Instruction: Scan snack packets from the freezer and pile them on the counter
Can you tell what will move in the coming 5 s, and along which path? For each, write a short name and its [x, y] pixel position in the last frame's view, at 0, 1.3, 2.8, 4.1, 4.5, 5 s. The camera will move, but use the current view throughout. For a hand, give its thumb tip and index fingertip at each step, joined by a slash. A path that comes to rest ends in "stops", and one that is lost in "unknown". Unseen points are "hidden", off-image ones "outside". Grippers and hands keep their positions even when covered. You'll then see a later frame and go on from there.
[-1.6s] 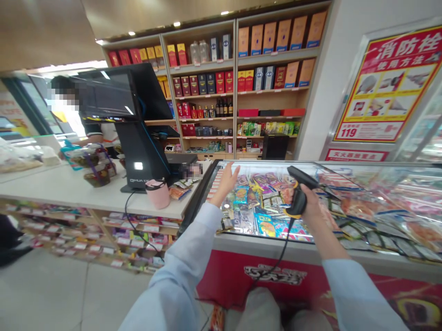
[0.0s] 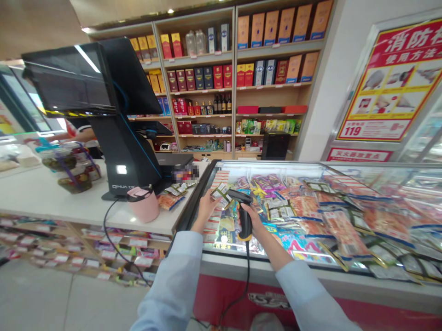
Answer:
black and yellow barcode scanner: [244, 212] [320, 210] [404, 242] [414, 248] [420, 247] [323, 201]
small gold-edged snack packet: [222, 194] [270, 198] [329, 226] hidden hidden hidden
left hand: [221, 198]/[217, 193] [265, 204]/[259, 194] [339, 231]/[330, 209] [312, 211]/[313, 205] [304, 205]/[305, 199] [224, 175]/[226, 169]
right hand: [241, 203]/[239, 210] [322, 203]/[312, 206] [404, 236]/[393, 231] [419, 242]/[404, 238] [422, 240]/[408, 236] [327, 194]/[316, 195]

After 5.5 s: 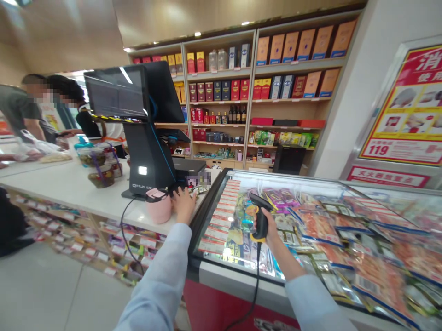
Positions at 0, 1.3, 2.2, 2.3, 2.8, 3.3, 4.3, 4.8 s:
black and yellow barcode scanner: [261, 216] [259, 217] [257, 220] [257, 219] [267, 214] [407, 252] [436, 282] [377, 231]
orange snack packet with blue trim: hidden [225, 204] [225, 201] [225, 201] [227, 201] [311, 219] [326, 242] [303, 253]
left hand: [194, 194]/[185, 188] [220, 196]/[217, 190] [221, 195]/[221, 189] [221, 195]/[221, 189] [225, 193]/[223, 186] [305, 217]/[291, 196] [333, 247]/[321, 222] [261, 196]/[255, 182]
right hand: [260, 207]/[257, 211] [258, 208]/[254, 213] [255, 210]/[251, 216] [255, 210]/[251, 216] [268, 206]/[261, 210] [416, 245]/[391, 238] outside/[425, 272] [385, 227]/[360, 221]

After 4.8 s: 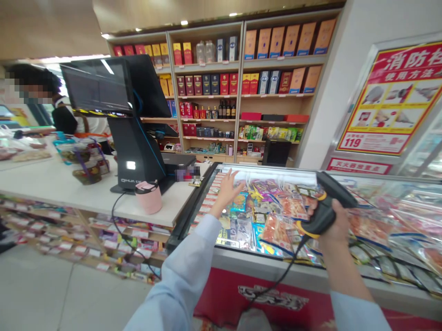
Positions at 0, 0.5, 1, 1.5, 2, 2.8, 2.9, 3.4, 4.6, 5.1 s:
black and yellow barcode scanner: [326, 204] [246, 203] [244, 207] [244, 207] [244, 208] [245, 208] [246, 207] [246, 207] [243, 211] [243, 212]
small gold-edged snack packet: [223, 192] [222, 193] [221, 194] [221, 182] [221, 182] [227, 191] [237, 202] [228, 191] hidden [213, 187]
left hand: [243, 185]/[239, 173] [224, 192]/[221, 184] [221, 199]/[214, 188] [223, 189]/[212, 173] [220, 188]/[213, 174] [224, 197]/[232, 190] [234, 202]/[240, 199] [230, 195]/[232, 189] unknown
right hand: [330, 200]/[317, 198] [247, 195]/[245, 201] [243, 198]/[242, 205] [243, 199]/[241, 204] [242, 201]/[239, 206] [244, 199]/[242, 205] [245, 199]/[242, 205] [245, 199]/[243, 203] [240, 204]/[239, 208] [240, 206]/[239, 209]

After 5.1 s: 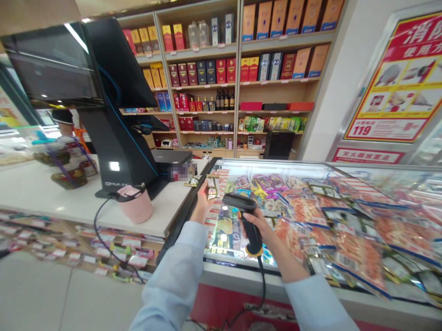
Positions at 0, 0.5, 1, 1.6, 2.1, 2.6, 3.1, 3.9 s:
black and yellow barcode scanner: [248, 222] [248, 222] [247, 222] [247, 223] [361, 218] [390, 240] [417, 261] [243, 215]
small gold-edged snack packet: [211, 188] [211, 191] [211, 192] [210, 195] [238, 198] [325, 221] [317, 221] hidden
left hand: [207, 179]/[213, 175] [216, 184]/[212, 174] [208, 182]/[213, 173] [208, 183]/[215, 175] [239, 179]/[242, 179] [354, 235]/[331, 210] [328, 227]/[319, 206] [211, 214]/[210, 207]
right hand: [243, 215]/[242, 216] [243, 214]/[244, 216] [242, 216]/[241, 219] [241, 216]/[241, 219] [368, 207]/[340, 205] unknown

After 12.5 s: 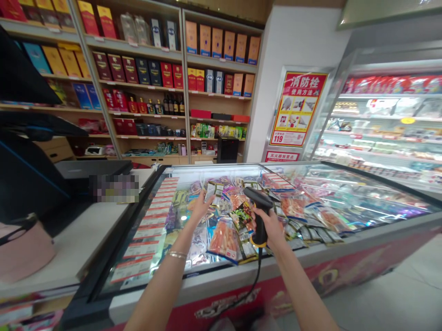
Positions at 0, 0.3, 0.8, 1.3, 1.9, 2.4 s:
black and yellow barcode scanner: [260, 214] [252, 217] [251, 218] [219, 209] [182, 215] [183, 215]
small pale snack packet: [210, 191] [209, 191] [208, 200] [206, 208] stops
right hand: [252, 207]/[256, 211] [244, 211]/[248, 217] [243, 212]/[247, 216] [215, 201]/[216, 203] [180, 208]/[178, 209] [180, 207]/[178, 208]

